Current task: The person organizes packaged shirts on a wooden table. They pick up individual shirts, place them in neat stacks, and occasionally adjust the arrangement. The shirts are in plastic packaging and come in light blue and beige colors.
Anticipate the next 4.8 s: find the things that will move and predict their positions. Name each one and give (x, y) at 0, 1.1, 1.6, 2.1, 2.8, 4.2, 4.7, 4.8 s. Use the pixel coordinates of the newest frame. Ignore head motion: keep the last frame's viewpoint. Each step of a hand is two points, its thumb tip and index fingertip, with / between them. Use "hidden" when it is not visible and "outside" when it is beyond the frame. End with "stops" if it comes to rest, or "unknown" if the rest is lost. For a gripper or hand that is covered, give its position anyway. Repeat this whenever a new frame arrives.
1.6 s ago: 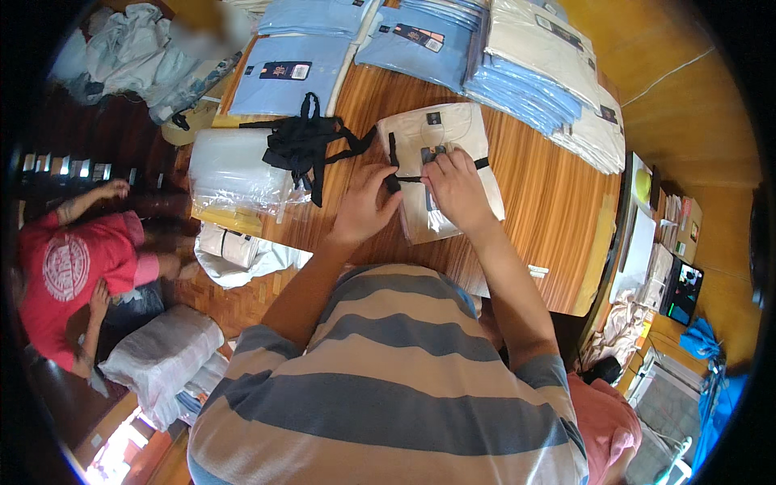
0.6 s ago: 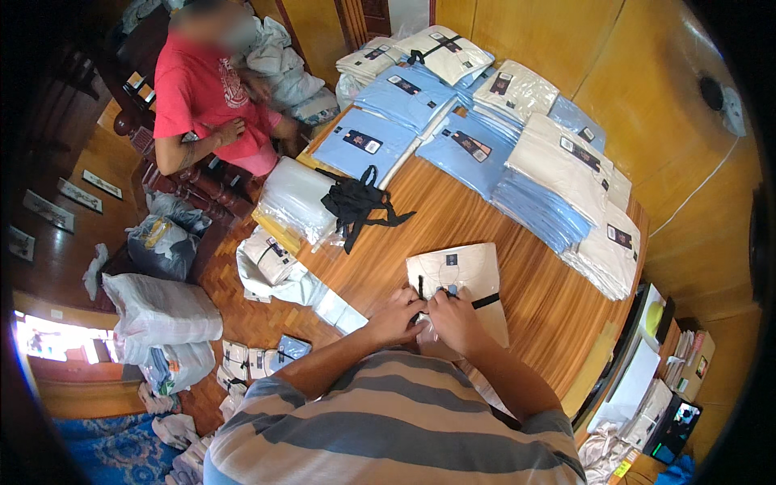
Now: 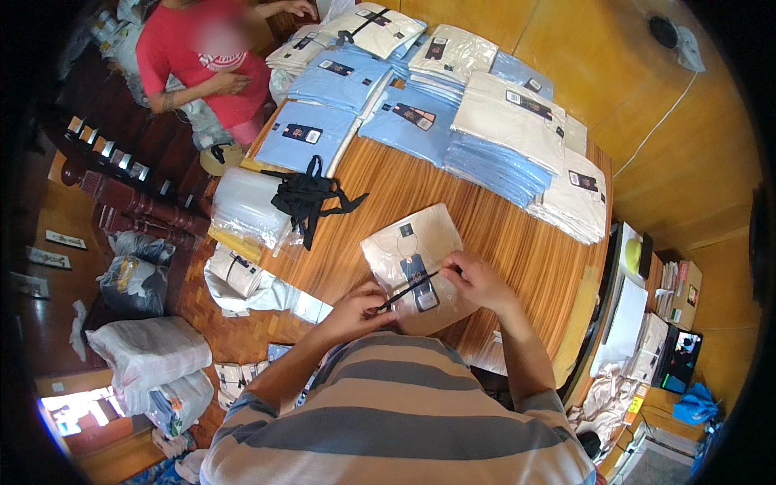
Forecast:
black fabric strap: (409, 290) (307, 171) hidden hidden hidden hidden hidden hidden
packaged beige shirt: (420, 269) (410, 264) (421, 269) (385, 269) (389, 272) (392, 270) (402, 288) (381, 259)
left hand: (393, 316)/(380, 319) (319, 165)/(319, 177) (363, 277)/(343, 265) (354, 265)/(349, 261) (359, 271)/(353, 275) (369, 278)/(360, 261) (355, 309)/(373, 281) (312, 269)/(318, 226)
right hand: (444, 274)/(447, 270) (402, 269)/(406, 250) (447, 256)/(458, 253) (410, 270)/(420, 261) (416, 275)/(437, 249) (426, 274)/(433, 266) (444, 279)/(459, 232) (436, 289)/(444, 253)

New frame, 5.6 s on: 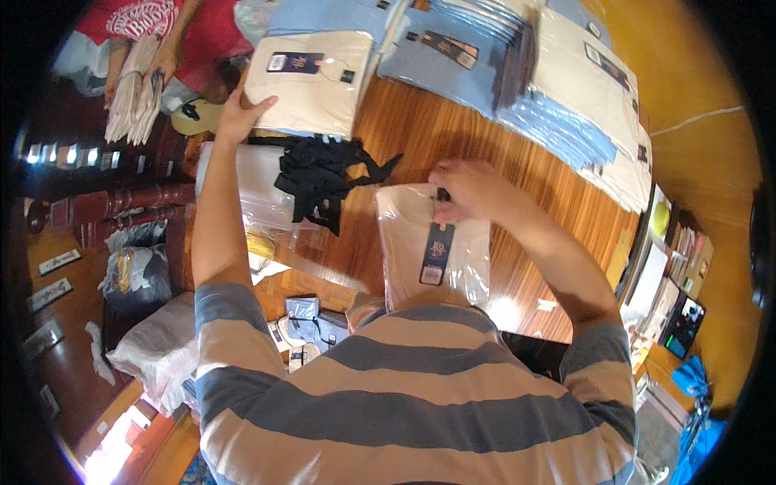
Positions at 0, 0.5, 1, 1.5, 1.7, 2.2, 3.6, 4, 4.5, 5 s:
packaged beige shirt: (434, 245) (323, 62) (316, 86) (315, 86) (254, 104) hidden hidden hidden hidden hidden
packaged beige shirt: hidden (431, 241) (431, 241) (418, 217) (351, 64) (312, 77) (268, 125) stops
packaged beige shirt: hidden hidden hidden (387, 230) (387, 230) (387, 230) (246, 59) (272, 31) (295, 77) (104, 146)
left hand: (276, 99)/(259, 79) (229, 87)/(235, 80) (258, 84)/(248, 72) (247, 93)/(246, 89) (239, 93)/(245, 93) (265, 72)/(269, 78) (203, 99)/(141, 62) (185, 68)/(185, 47) (238, 117)/(243, 125) (109, 360)/(65, 266)
right hand: (437, 218)/(440, 185) (370, 39)/(386, 21) (457, 186)/(479, 158) (448, 221)/(452, 183) (412, 32)/(424, 23) (337, 68)/(378, 67) (354, 35)/outside (374, 4)/outside (357, 79)/(372, 79) unknown

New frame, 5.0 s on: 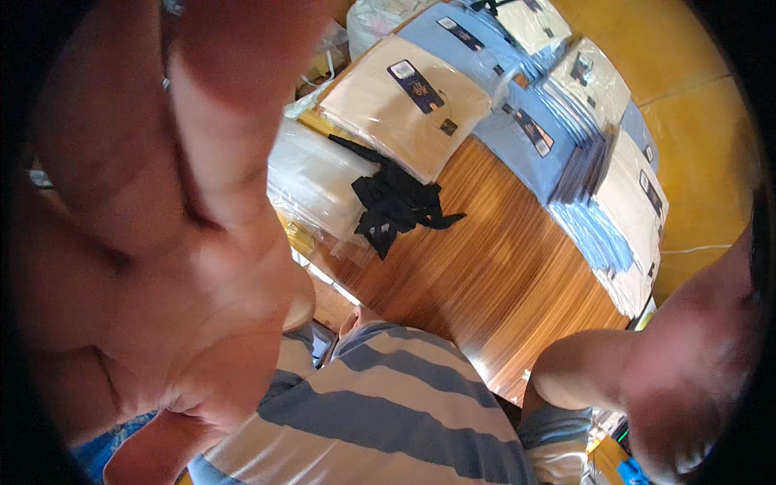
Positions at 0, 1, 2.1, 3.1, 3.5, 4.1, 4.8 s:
bunch of black fabric straps: (396, 202) (396, 202) (396, 202) (396, 202) (396, 202) (396, 202) (447, 247)
packaged beige shirt: (405, 105) (409, 105) (490, 188) (413, 101) stops
left hand: (209, 347)/(238, 204) (350, 75)/(341, 93) (384, 171)/(356, 120) (334, 109)/(307, 101) (395, 121)/(390, 113) (428, 291)/(435, 256) (436, 245)/(441, 224)

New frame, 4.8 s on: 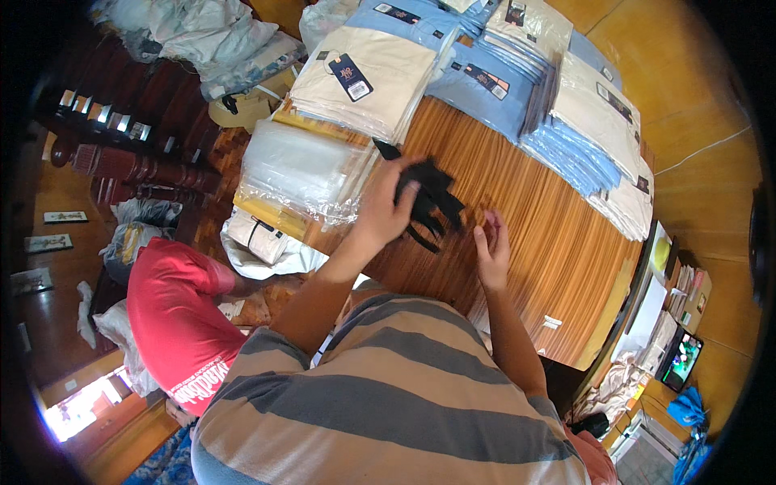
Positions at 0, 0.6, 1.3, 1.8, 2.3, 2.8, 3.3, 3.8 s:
bunch of black fabric straps: (426, 194) (384, 198) (367, 169) stops
left hand: (415, 194)/(415, 174) (389, 165)/(379, 166) (404, 203)/(390, 178) (481, 186)/(464, 170) (484, 169)/(470, 132) (479, 168)/(466, 132) stops
right hand: (468, 232)/(484, 210) (472, 288)/(479, 270) (511, 282)/(524, 264) unknown

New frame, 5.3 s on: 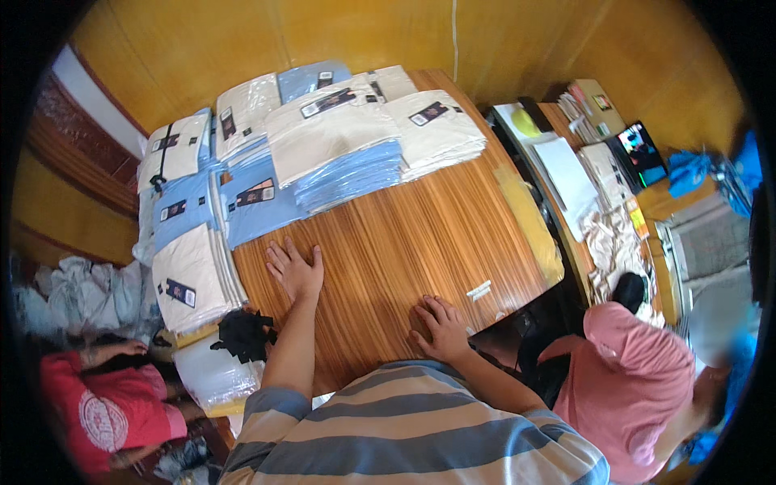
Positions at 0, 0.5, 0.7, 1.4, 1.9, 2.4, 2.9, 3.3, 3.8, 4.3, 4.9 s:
packaged light blue shirt: (314, 80) (314, 80) (314, 80) (303, 88) (309, 83) (314, 81) (310, 84) (334, 70) (390, 49) (481, 152) (398, 285)
right hand: (418, 330)/(421, 307) (440, 181)/(439, 180) (379, 62)/(379, 74) (318, 78)/(319, 88) (328, 75)/(323, 84) (334, 71)/(333, 81) (331, 75)/(327, 81) (355, 60)/(350, 65) (409, 38)/(410, 42) (514, 162)/(500, 154) (470, 300)/(464, 303)

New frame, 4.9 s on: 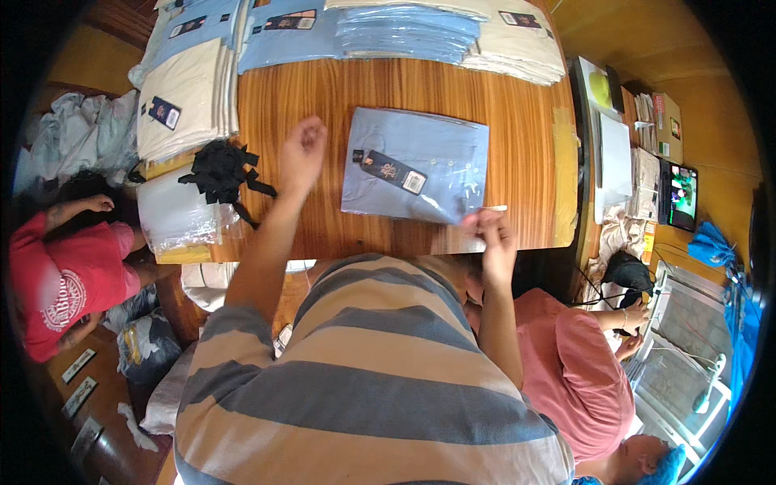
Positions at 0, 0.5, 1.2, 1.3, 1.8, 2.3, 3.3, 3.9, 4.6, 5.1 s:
packaged light blue shirt: (416, 166) (424, 167) (446, 180) (444, 179) (386, 175) (289, 92) (290, 59) (294, 34) (298, 27) (298, 27)
packaged light blue shirt: hidden (444, 143) (444, 143) (444, 143) (444, 143) (444, 143) (444, 143) (454, 169) (418, 177) (453, 156)
left hand: (323, 131)/(319, 122) (374, 174)/(368, 157) (402, 209)/(389, 189) (399, 207)/(385, 188) (349, 211)/(327, 175) (254, 127)/(233, 127) (256, 97)/(234, 90) (271, 73)/(263, 68) (362, 203)/(356, 184) (362, 182)/(348, 162)
right hand: (485, 217)/(477, 218) (459, 201)/(468, 192) (486, 191)/(491, 186) (480, 193)/(494, 194) (436, 210)/(457, 212) (344, 107)/(354, 100) (333, 84)/(340, 86) (429, 196)/(438, 176) (431, 203)/(452, 172) (476, 163)/(484, 155)

